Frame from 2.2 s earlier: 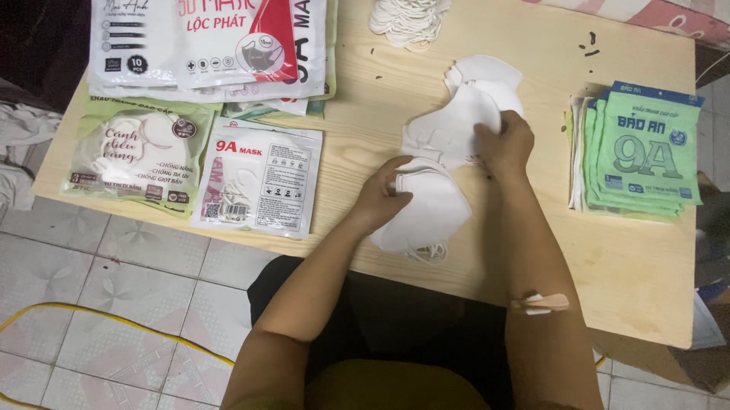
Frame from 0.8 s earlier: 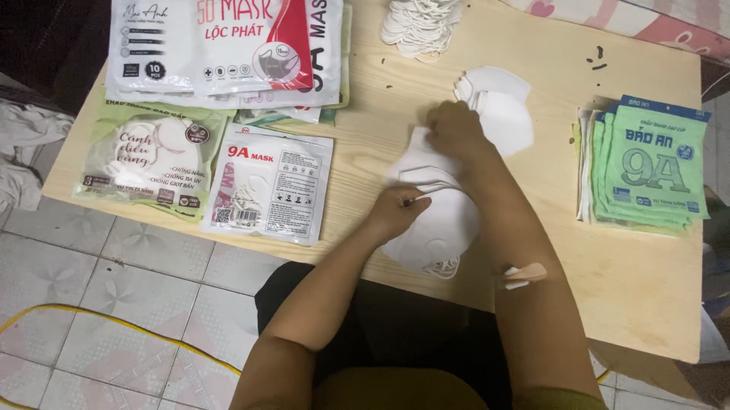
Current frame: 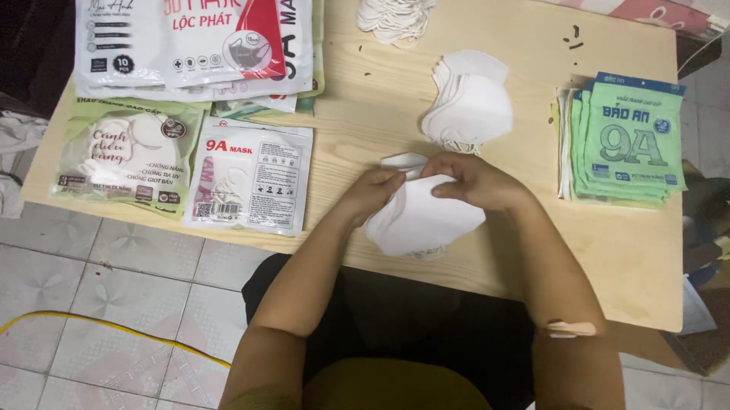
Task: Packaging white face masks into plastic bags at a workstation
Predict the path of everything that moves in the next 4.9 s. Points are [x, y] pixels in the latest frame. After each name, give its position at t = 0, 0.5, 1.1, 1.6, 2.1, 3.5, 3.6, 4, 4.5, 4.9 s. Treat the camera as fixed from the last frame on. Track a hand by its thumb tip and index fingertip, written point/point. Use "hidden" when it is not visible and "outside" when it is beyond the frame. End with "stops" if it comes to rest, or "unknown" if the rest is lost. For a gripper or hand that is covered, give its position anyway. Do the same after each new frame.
white face mask: [472, 112] [472, 112] [472, 115] [478, 116] [487, 151] [423, 205] [421, 205] [420, 207] hidden hidden
white face mask: hidden hidden hidden hidden hidden [472, 115] [470, 116] [473, 117] [460, 179] [421, 205]
right hand: [433, 192]/[423, 174] [420, 184]/[423, 160] [487, 114]/[519, 86] [514, 105]/[518, 104] [524, 131]/[526, 128] [491, 135]/[489, 134] [494, 123]/[511, 108] [491, 132]/[521, 103] [487, 152]/[492, 147] [442, 181]/[447, 178]

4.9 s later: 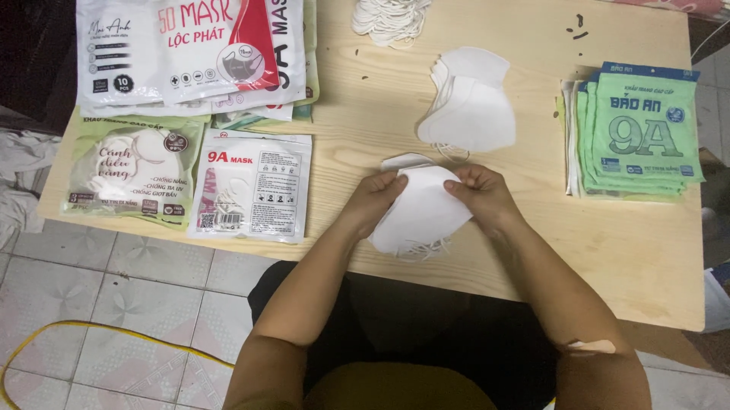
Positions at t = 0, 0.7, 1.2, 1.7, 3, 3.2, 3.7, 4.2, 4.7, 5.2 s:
loose pile of white face masks: [468, 97] [468, 97] [468, 97] [468, 97] [468, 97] [468, 97] [457, 90] [452, 114] stops
white face mask: [470, 116] [466, 116] [468, 161] [421, 210] hidden hidden hidden hidden hidden hidden
white face mask: hidden hidden hidden [466, 112] [449, 184] [421, 208] [423, 214] [424, 214] [422, 211] [422, 207]
white face mask: hidden hidden hidden hidden hidden hidden hidden [458, 110] [462, 110] [480, 110]
left hand: [410, 175]/[418, 181] [408, 181]/[413, 182] [409, 179]/[414, 179] [409, 177]/[415, 182] [407, 174]/[415, 174] [415, 176]/[419, 184] [410, 183]/[408, 198] [406, 182]/[409, 195] [403, 181]/[408, 191] [406, 174]/[411, 175]
right hand: [443, 184]/[448, 180] [485, 126]/[524, 93] [501, 136]/[509, 129] [436, 190]/[441, 181] [474, 165]/[482, 156] [442, 186]/[444, 182] [468, 112]/[467, 96] [469, 125]/[471, 115] [481, 123]/[505, 94] [530, 105]/[538, 98]

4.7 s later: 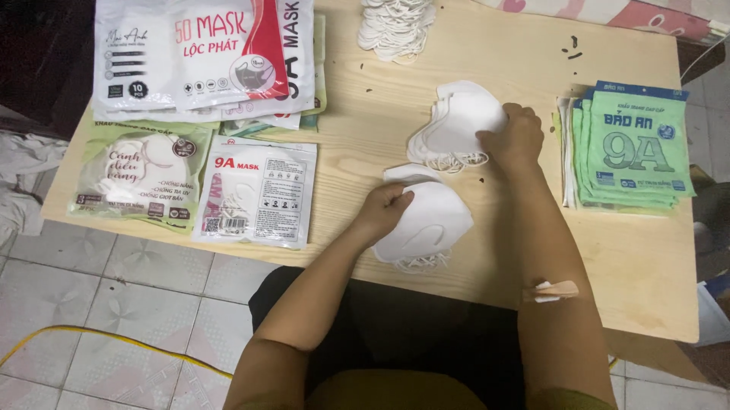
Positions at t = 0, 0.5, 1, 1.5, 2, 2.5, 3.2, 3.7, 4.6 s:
stack of white face masks: [423, 218] [424, 215] [426, 222] [431, 215] [431, 218] [430, 219] [426, 231] [438, 228] [439, 226]
white face mask: [465, 124] [483, 124] [430, 211] [428, 211] [428, 215] [428, 215] hidden hidden hidden
white face mask: hidden hidden [465, 126] [465, 126] [468, 123] [462, 123] [444, 202] [433, 218] [428, 229]
left hand: [407, 191]/[412, 201] [411, 184]/[416, 185] [403, 177]/[416, 188] [408, 183]/[418, 182] [410, 188]/[418, 186] [405, 190]/[412, 193] [412, 186]/[420, 192] [416, 189]/[427, 184] [416, 205]/[422, 203]
right hand: [483, 137]/[506, 110] [531, 121]/[539, 114] [468, 181]/[466, 174] [490, 148]/[491, 145] [478, 137]/[506, 115] [493, 128]/[504, 116] [480, 190]/[481, 171] [468, 207]/[469, 196] [465, 187]/[465, 175]

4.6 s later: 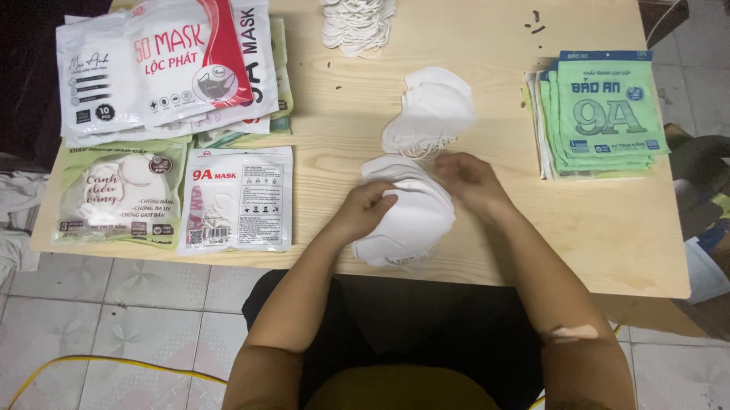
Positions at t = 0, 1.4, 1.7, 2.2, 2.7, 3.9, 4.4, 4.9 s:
stack of white face masks: [405, 212] [418, 137] stops
small stack of white face masks: hidden [416, 226] [399, 206] [383, 204] [400, 207] [398, 212] [392, 212] [399, 213]
white face mask: hidden [422, 173] [441, 165] [419, 211] [403, 209] [400, 212] hidden hidden
white face mask: hidden hidden hidden hidden [428, 149] [439, 155] [412, 208] [400, 214]
left hand: [393, 196]/[399, 193] [401, 211]/[414, 204] [383, 190]/[391, 183] [387, 179]/[398, 180] [388, 184]/[398, 186] [389, 189]/[395, 193] [389, 184]/[396, 187] [390, 188]/[398, 187]
right hand: [437, 172]/[437, 161] [426, 183]/[436, 157] [450, 155]/[460, 145] [432, 183]/[441, 176] [420, 187]/[427, 184] [470, 146]/[477, 140] [425, 191]/[428, 168] [409, 198]/[417, 171]

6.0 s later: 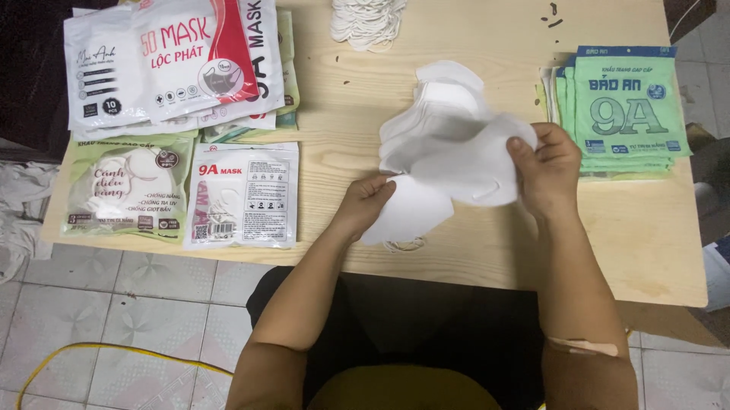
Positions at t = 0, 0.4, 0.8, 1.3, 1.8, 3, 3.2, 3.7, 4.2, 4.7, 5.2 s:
small stack of white face masks: [406, 211] [397, 214] [406, 216] [407, 224] [409, 193] [413, 196] [415, 195] [413, 193] [405, 195] [416, 193] [421, 194]
white face mask: [477, 163] [420, 213] [407, 221] [408, 225] [409, 193] hidden hidden hidden hidden hidden hidden
white face mask: hidden hidden [437, 147] [429, 157] [517, 123] [415, 196] [416, 195] [415, 193] hidden hidden hidden
white face mask: hidden hidden hidden hidden hidden [438, 139] [438, 138] [454, 124] [425, 191] stops
left hand: [396, 181]/[405, 182] [395, 185]/[403, 184] [397, 189]/[404, 185] [393, 199]/[402, 194] [391, 171]/[401, 167] [404, 166]/[409, 162] [405, 167]/[409, 163] [401, 165]/[405, 161] [399, 161]/[405, 156] [403, 168]/[407, 151] [404, 168]/[420, 166]
right hand: [515, 140]/[522, 136] [432, 185]/[438, 178] [416, 195]/[420, 185] [452, 155]/[471, 126] [554, 111]/[562, 111] [456, 150]/[470, 130] [459, 149]/[470, 128] [496, 123]/[510, 115] [444, 174]/[449, 153] [459, 143]/[460, 139] [456, 147]/[466, 133]

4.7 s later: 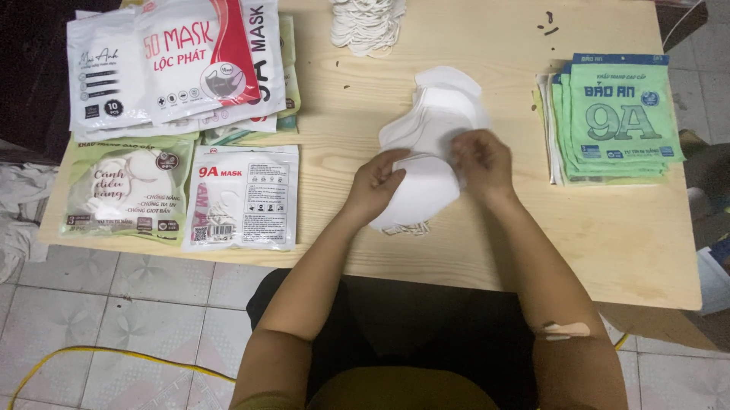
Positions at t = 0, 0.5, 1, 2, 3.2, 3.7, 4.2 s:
small stack of white face masks: [414, 195] [420, 196] [415, 193] [407, 195] [360, 168] [379, 180] [389, 185]
white face mask: hidden [438, 145] [503, 117] [409, 193] hidden hidden hidden
white face mask: hidden hidden hidden hidden [419, 191] [437, 165] [492, 141]
left hand: [401, 170]/[406, 154] [403, 170]/[418, 168] [398, 170]/[411, 166] [406, 159]/[415, 162] [321, 146]/[329, 139] [345, 154]/[352, 147] [365, 166]/[373, 164]
right hand: [457, 146]/[457, 142] [454, 150]/[463, 136] [559, 109]/[567, 110] [424, 174]/[430, 166] [433, 168]/[439, 152] [439, 169]/[453, 143] [526, 129]/[538, 130]

